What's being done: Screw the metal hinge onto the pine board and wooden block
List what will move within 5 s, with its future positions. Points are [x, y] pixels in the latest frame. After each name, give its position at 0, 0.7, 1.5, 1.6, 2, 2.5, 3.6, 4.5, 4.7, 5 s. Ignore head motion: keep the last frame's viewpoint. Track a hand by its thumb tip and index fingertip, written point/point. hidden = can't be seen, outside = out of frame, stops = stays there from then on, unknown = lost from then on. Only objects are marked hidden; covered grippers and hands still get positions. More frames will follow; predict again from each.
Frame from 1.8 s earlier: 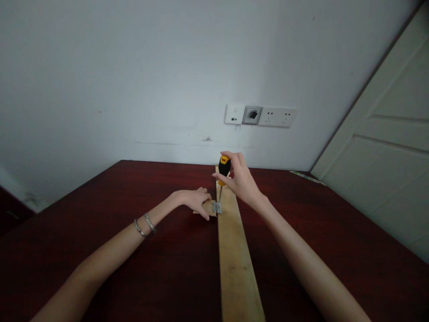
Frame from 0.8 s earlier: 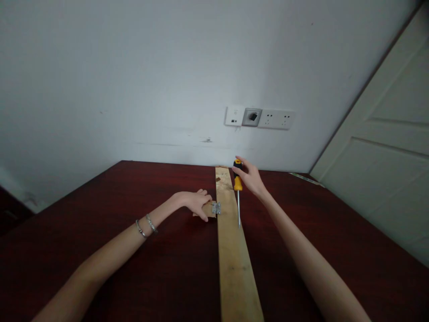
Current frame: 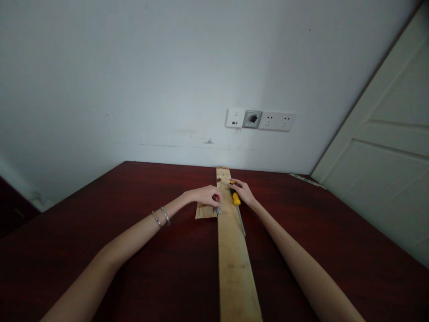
left hand: [218, 206]/[219, 205] [218, 207]/[218, 207] [217, 206]/[219, 205] [217, 206]/[219, 205] [220, 206]/[219, 206] [220, 206]/[219, 206] [194, 182]/[193, 183] [95, 202]/[90, 205] [96, 203]/[91, 206] [97, 204]/[94, 206]

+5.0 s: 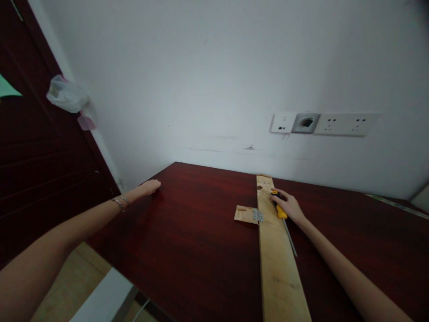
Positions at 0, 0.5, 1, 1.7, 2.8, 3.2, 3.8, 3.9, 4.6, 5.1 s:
yellow and black screwdriver: [282, 214] [282, 213] [281, 213] [286, 206] [273, 184] [271, 184] stops
left hand: [158, 191]/[157, 191] [180, 172]/[179, 173] [243, 218]/[249, 200] [250, 230]/[257, 209] [246, 228]/[250, 210] stops
right hand: [273, 196]/[271, 190] [273, 195]/[271, 190] [273, 195]/[271, 189] [282, 185]/[281, 181] [271, 174]/[277, 160] [268, 176]/[274, 162] [266, 181]/[267, 163] stops

